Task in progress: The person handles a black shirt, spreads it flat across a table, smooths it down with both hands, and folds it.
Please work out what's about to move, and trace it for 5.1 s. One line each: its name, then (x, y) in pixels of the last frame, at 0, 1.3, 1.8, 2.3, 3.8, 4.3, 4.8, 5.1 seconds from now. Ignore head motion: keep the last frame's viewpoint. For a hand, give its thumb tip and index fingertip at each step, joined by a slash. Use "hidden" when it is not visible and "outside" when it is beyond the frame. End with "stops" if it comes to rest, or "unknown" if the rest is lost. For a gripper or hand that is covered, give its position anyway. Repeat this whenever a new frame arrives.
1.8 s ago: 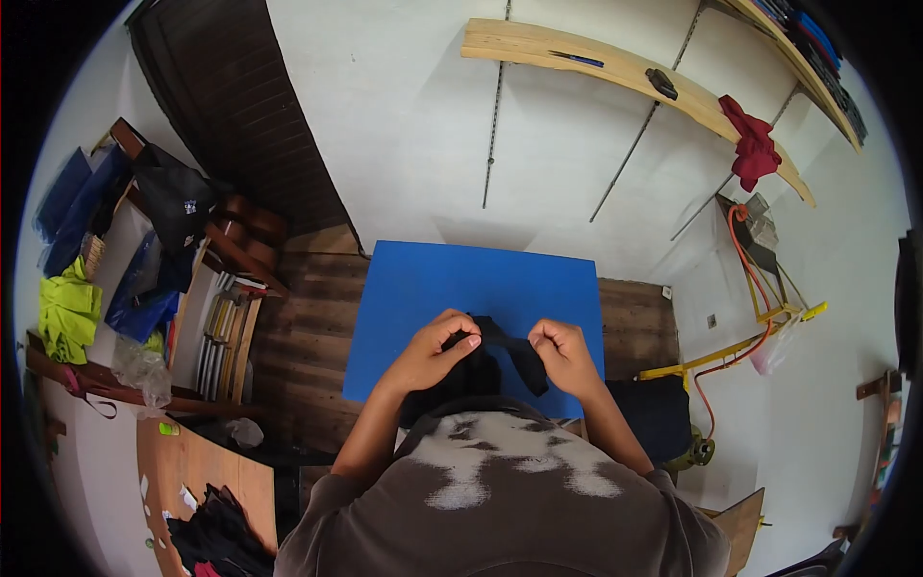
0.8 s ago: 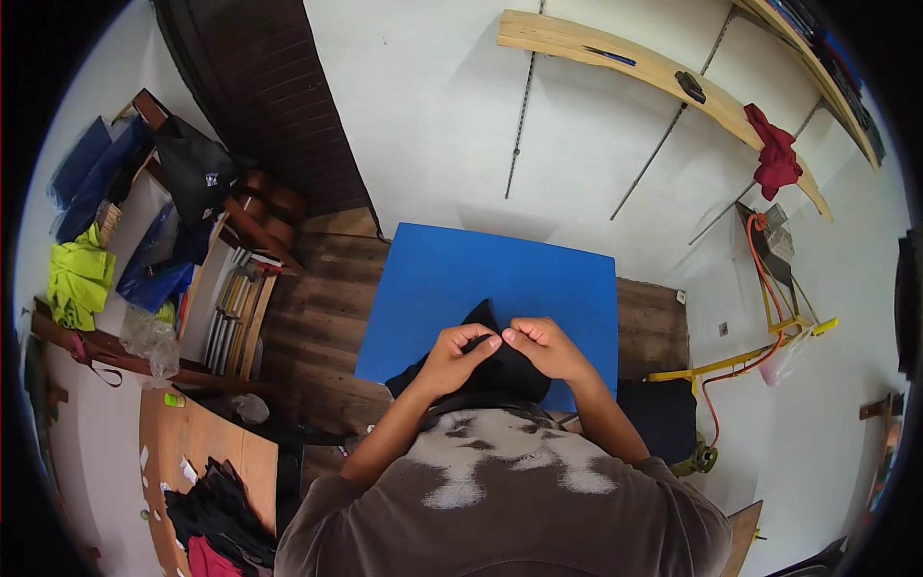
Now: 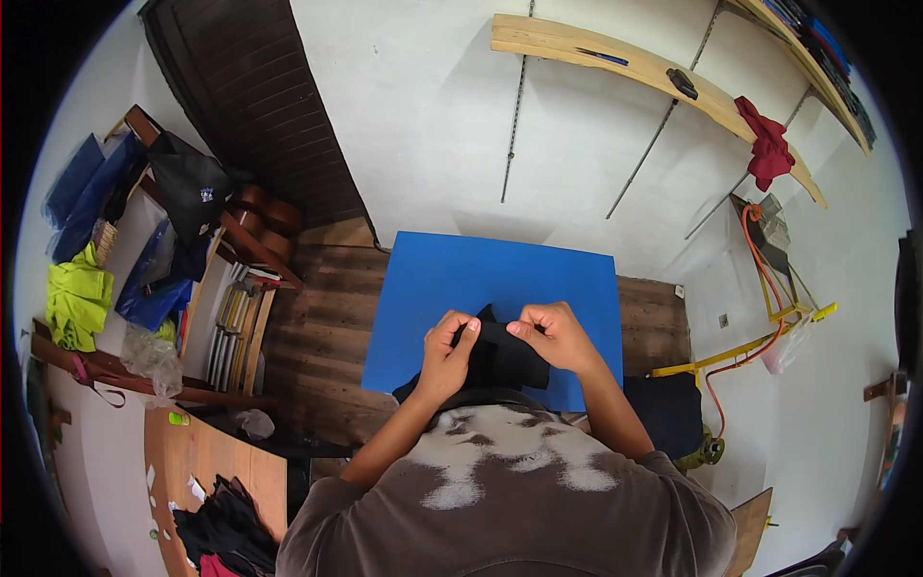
black shirt: (493, 359) (512, 336) (507, 348) (502, 354) (498, 361) (502, 356) stops
left hand: (477, 322)/(475, 330) (500, 311)/(497, 321) (500, 331)/(503, 322) (489, 328)/(497, 321) (490, 339)/(495, 331) (496, 342)/(502, 335) stops
right hand: (510, 328)/(529, 336) (549, 300)/(552, 297) (554, 288)/(548, 280) (540, 285)/(552, 274) (505, 310)/(501, 325) (520, 304)/(516, 311) (533, 291)/(526, 303) (540, 290)/(537, 302)

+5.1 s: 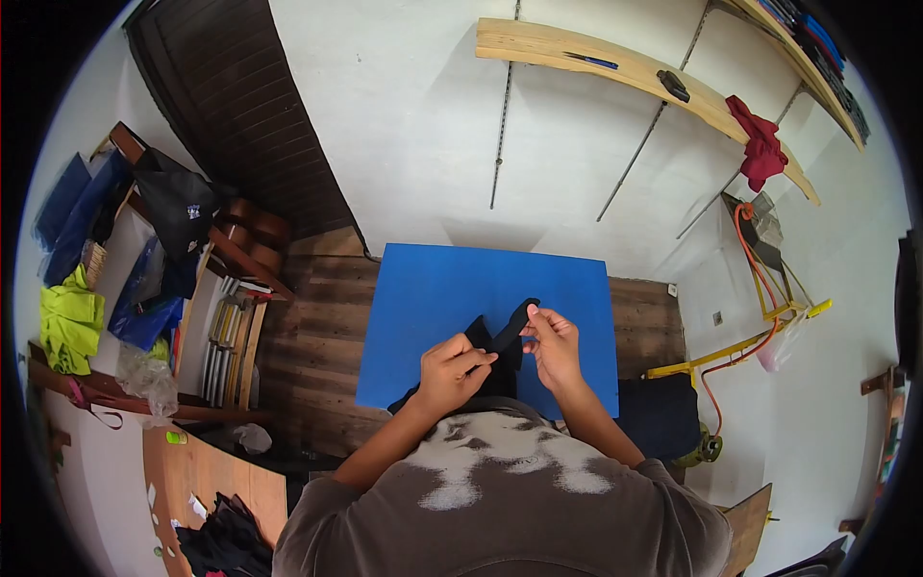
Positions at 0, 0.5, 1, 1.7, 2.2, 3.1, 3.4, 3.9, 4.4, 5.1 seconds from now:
black shirt: (499, 368) (498, 363) (496, 364) (482, 367) (479, 368) (472, 372) (472, 371) (482, 364) (482, 361) (473, 364)
left hand: (489, 358)/(489, 358) (488, 356)/(485, 357) (484, 346)/(477, 348) (484, 319)/(473, 321) (478, 316)/(468, 330) (461, 320)/(460, 340) (454, 319)/(455, 337) (451, 314)/(453, 337) (441, 307)/(442, 335) (412, 308)/(422, 330)
right hand: (532, 305)/(528, 318) (550, 302)/(549, 317) (542, 314)/(542, 324) (498, 335)/(492, 316) (483, 332)/(498, 342) (489, 351)/(505, 357) (497, 351)/(519, 354) (514, 348)/(536, 348) (526, 342)/(549, 344) (530, 340)/(550, 342)

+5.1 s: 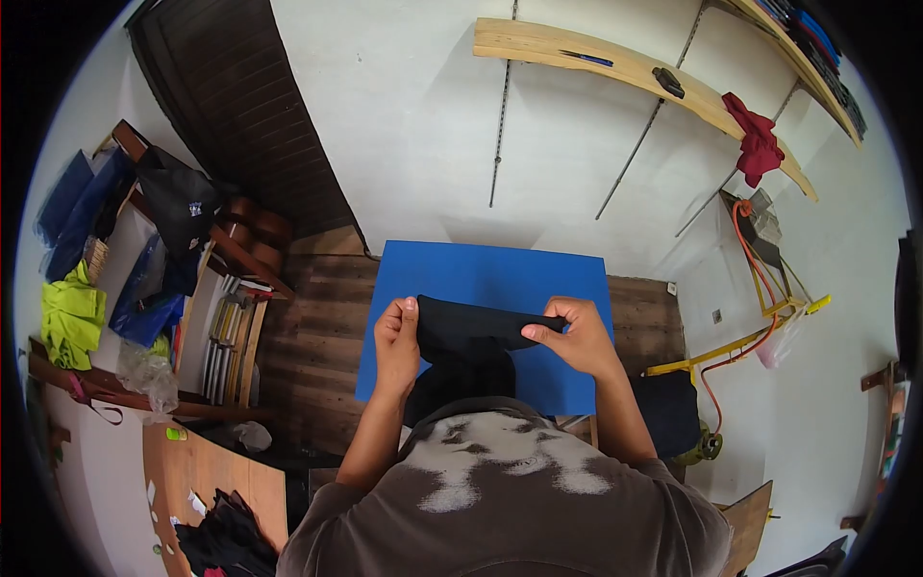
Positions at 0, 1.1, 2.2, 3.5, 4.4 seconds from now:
black shirt: (470, 353) (471, 364) (486, 354) (491, 331) (497, 339)
left hand: (410, 298)/(420, 320) (408, 309)/(420, 316) (472, 354)/(478, 317) (495, 359)/(497, 313) (511, 364)/(508, 314)
right hand: (526, 329)/(546, 332) (563, 304)/(553, 318) (559, 295)/(568, 283) (487, 350)/(479, 344) (523, 318)/(527, 335)

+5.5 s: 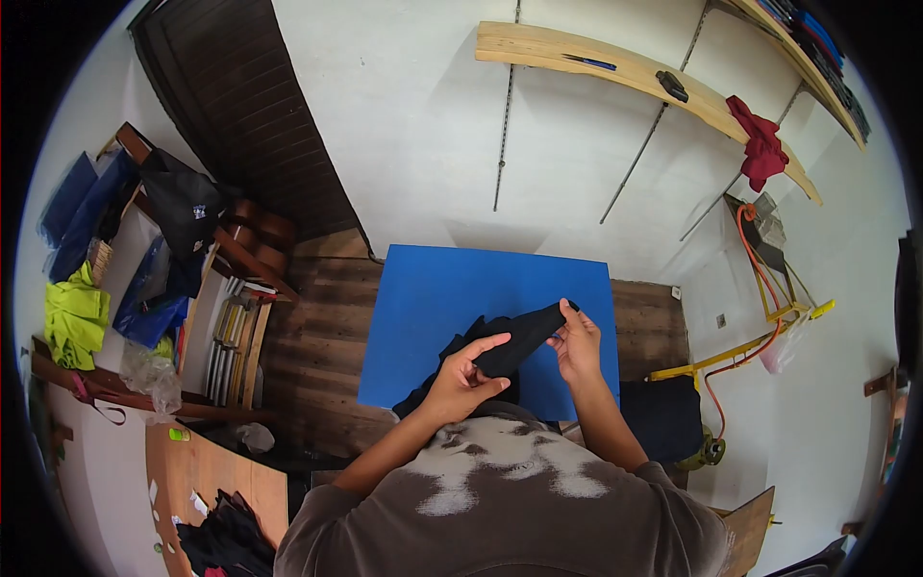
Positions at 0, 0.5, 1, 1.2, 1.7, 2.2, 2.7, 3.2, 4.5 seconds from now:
black shirt: (502, 353) (505, 348) (502, 351) (497, 346) (486, 349) (490, 352) (491, 354) (472, 386) (465, 295)
left hand: (506, 387)/(507, 339) (501, 373)/(498, 329) (484, 354)/(485, 332) (471, 336)/(467, 334) (472, 331)/(466, 345) (440, 321)/(451, 337) (456, 317)/(461, 348) (482, 357)/(476, 317) (256, 236)/(270, 228)
right hand: (565, 299)/(562, 312) (585, 294)/(579, 311) (590, 298)/(579, 309) (569, 303)/(561, 313) (499, 352)/(501, 357) (556, 322)/(552, 332) (585, 309)/(577, 316) (482, 356)/(477, 333) (641, 200)/(655, 191)

